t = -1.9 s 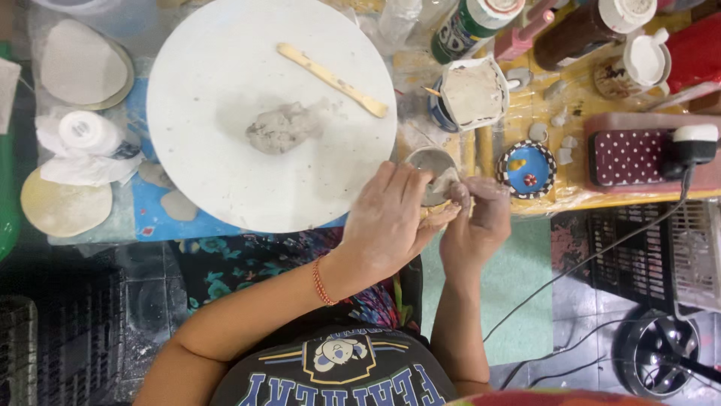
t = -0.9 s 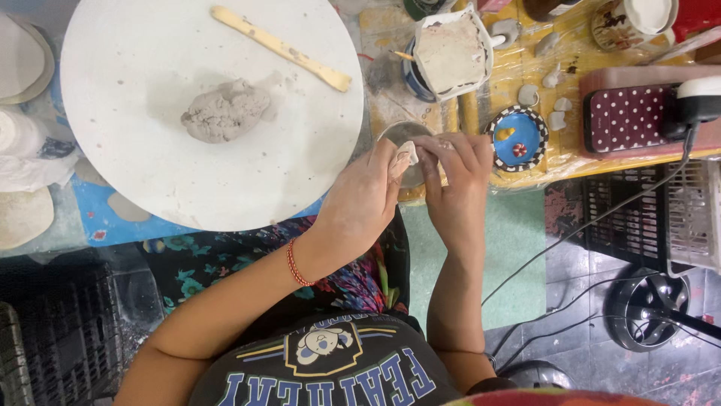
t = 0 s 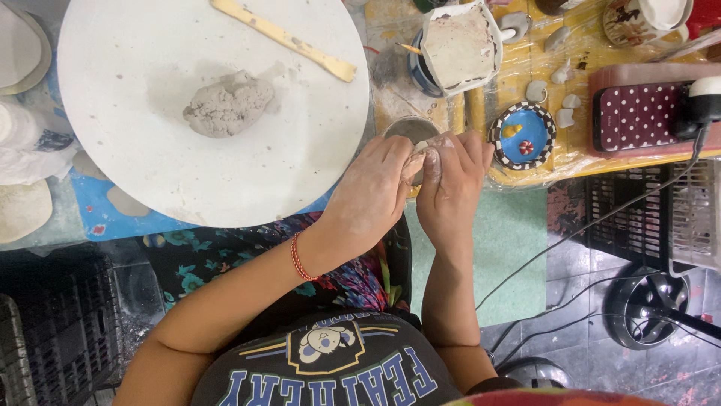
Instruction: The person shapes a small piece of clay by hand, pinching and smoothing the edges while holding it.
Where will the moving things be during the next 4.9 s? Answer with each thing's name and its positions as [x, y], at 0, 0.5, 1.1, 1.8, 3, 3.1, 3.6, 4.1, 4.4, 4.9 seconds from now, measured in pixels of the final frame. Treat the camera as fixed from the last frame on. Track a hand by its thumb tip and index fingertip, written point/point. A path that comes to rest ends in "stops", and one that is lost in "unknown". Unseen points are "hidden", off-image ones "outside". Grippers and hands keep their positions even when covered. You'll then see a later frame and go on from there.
small piece of gray clay: [421, 149] [425, 146] [414, 143] stops
left hand: [401, 180]/[406, 160] [408, 174]/[409, 155] [406, 168]/[402, 154] [409, 163]/[403, 153] [407, 163]/[397, 157] stops
right hand: [424, 143]/[424, 149] [435, 142]/[428, 147] [427, 148]/[425, 134] [423, 145]/[432, 130] [424, 150]/[426, 137] [426, 145]/[424, 131] [419, 158]/[422, 139] [420, 154]/[422, 140] [410, 155]/[417, 143] [419, 153]/[423, 143]

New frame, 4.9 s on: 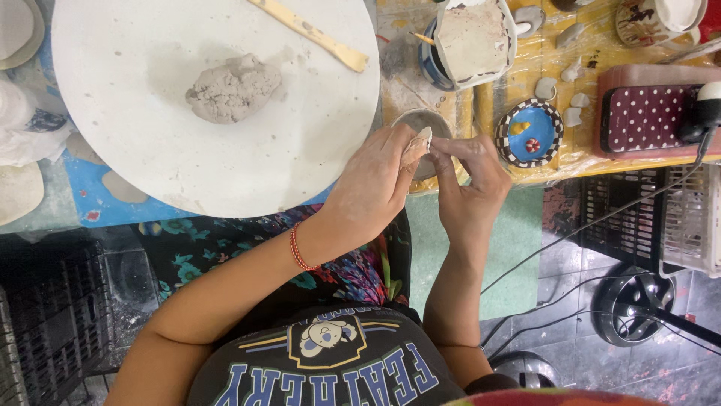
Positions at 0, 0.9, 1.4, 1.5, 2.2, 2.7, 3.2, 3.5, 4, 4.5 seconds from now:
small piece of gray clay: [426, 135] [425, 135] [434, 151] [434, 148] [441, 145] [432, 147] stops
left hand: [417, 158]/[410, 148] [414, 161]/[413, 146] [421, 166]/[421, 163] [424, 166]/[425, 160] [428, 164]/[427, 150] [422, 150]/[413, 153] [423, 154]/[424, 140] [422, 166]/[427, 149] [423, 170]/[426, 151] [423, 173]/[424, 155]
right hand: [433, 149]/[439, 139] [435, 144]/[440, 136] [457, 141]/[439, 150] [448, 142]/[434, 152] [460, 135]/[435, 148] [429, 156]/[435, 137] [448, 145]/[453, 133] [436, 154]/[448, 142] [436, 157]/[451, 147] [436, 154]/[457, 154]

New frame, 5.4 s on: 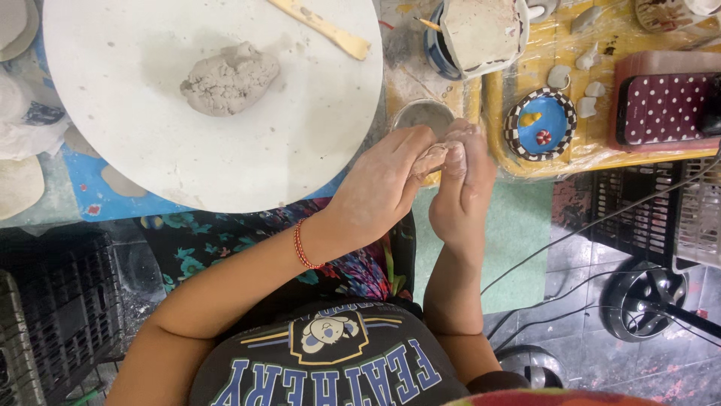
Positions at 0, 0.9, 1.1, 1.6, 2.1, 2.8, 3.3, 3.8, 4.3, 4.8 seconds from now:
small piece of gray clay: [446, 148] [433, 136] [434, 134] [442, 140] [438, 138] [435, 137] [436, 136] [436, 136] [441, 147] [442, 148]
left hand: [425, 169]/[429, 144] [427, 150]/[419, 142] [426, 148]/[424, 135] [435, 161]/[434, 148] [429, 157]/[431, 148] [425, 157]/[430, 151] [427, 154]/[430, 147] [424, 158]/[429, 148] [434, 159]/[440, 158] [434, 168]/[440, 142]
right hand: [453, 143]/[439, 144] [442, 138]/[442, 133] [441, 141]/[443, 127] [443, 146]/[453, 134] [452, 140]/[462, 137] [446, 142]/[454, 134] [480, 129]/[475, 117] [487, 127]/[483, 111] [447, 154]/[457, 141] [452, 146]/[456, 138]

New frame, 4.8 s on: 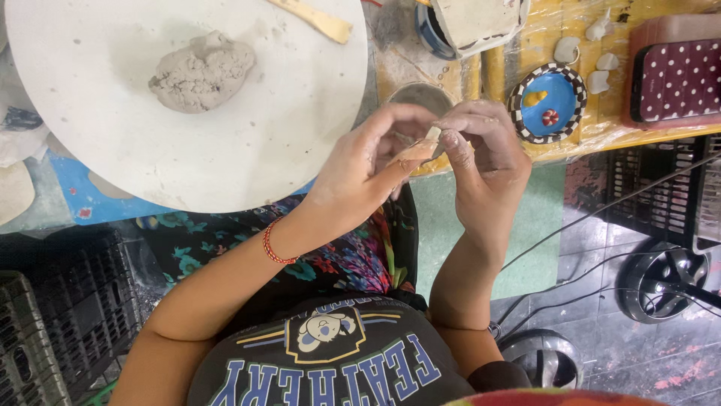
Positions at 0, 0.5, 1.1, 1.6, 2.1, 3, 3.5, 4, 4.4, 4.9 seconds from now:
small piece of gray clay: [433, 135] [434, 139] [432, 143] [435, 144] [435, 142] [431, 155] [431, 148] stops
left hand: [423, 157]/[430, 128] [418, 149]/[438, 120] [413, 164]/[431, 129] [419, 162]/[433, 129] [421, 156]/[440, 126] [420, 162]/[443, 136] [416, 156]/[441, 132] [420, 159]/[445, 135] [416, 156]/[439, 131] [412, 157]/[433, 136]
right hand: [444, 133]/[447, 124] [436, 149]/[456, 140] [437, 148]/[450, 143] [442, 148]/[457, 145] [462, 138]/[470, 134] [427, 158]/[440, 144] [459, 148]/[472, 145] [427, 159]/[453, 146] stops

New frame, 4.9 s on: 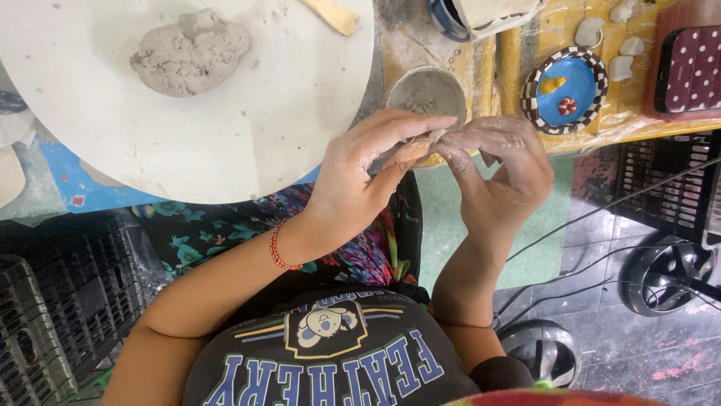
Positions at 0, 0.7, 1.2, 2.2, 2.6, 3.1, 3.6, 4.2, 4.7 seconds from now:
right hand: [436, 144]/[459, 136] [446, 141]/[465, 135] [443, 143]/[463, 133] [439, 144]/[462, 134] [441, 143]/[459, 142] [432, 146]/[456, 137] [437, 152]/[460, 139] [437, 152]/[453, 149] [447, 161]/[459, 157]

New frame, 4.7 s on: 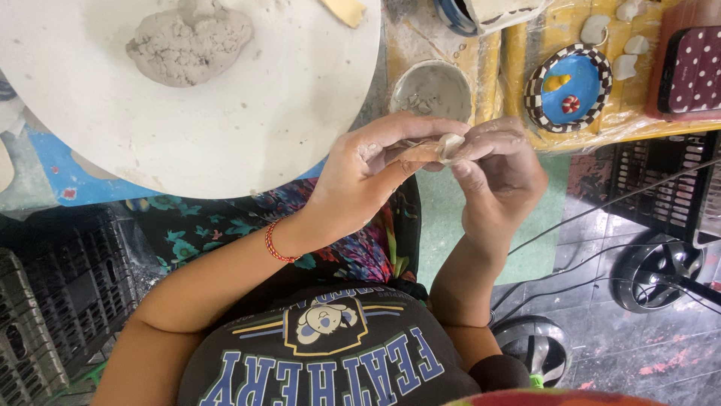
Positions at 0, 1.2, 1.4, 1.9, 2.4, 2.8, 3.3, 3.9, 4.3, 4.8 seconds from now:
small piece of gray clay: [449, 145] [450, 154] [451, 152] [452, 163] [443, 144] [446, 139] [447, 146] [449, 145] [445, 135] [450, 127]
left hand: [430, 156]/[454, 129] [426, 166]/[453, 135] [428, 167]/[450, 139] [437, 177]/[454, 147] [431, 165]/[428, 147] [435, 152]/[429, 149] [433, 158]/[429, 149] [432, 165]/[439, 127] [425, 157]/[435, 114] [437, 143]/[445, 110]
right hand: [454, 159]/[465, 155] [467, 172]/[474, 163] [507, 192]/[493, 207] [471, 157]/[465, 140] [460, 146]/[455, 146] [476, 118]/[460, 122] [463, 136]/[443, 139] [461, 146]/[442, 141] [459, 138]/[440, 134] [484, 113]/[460, 120]

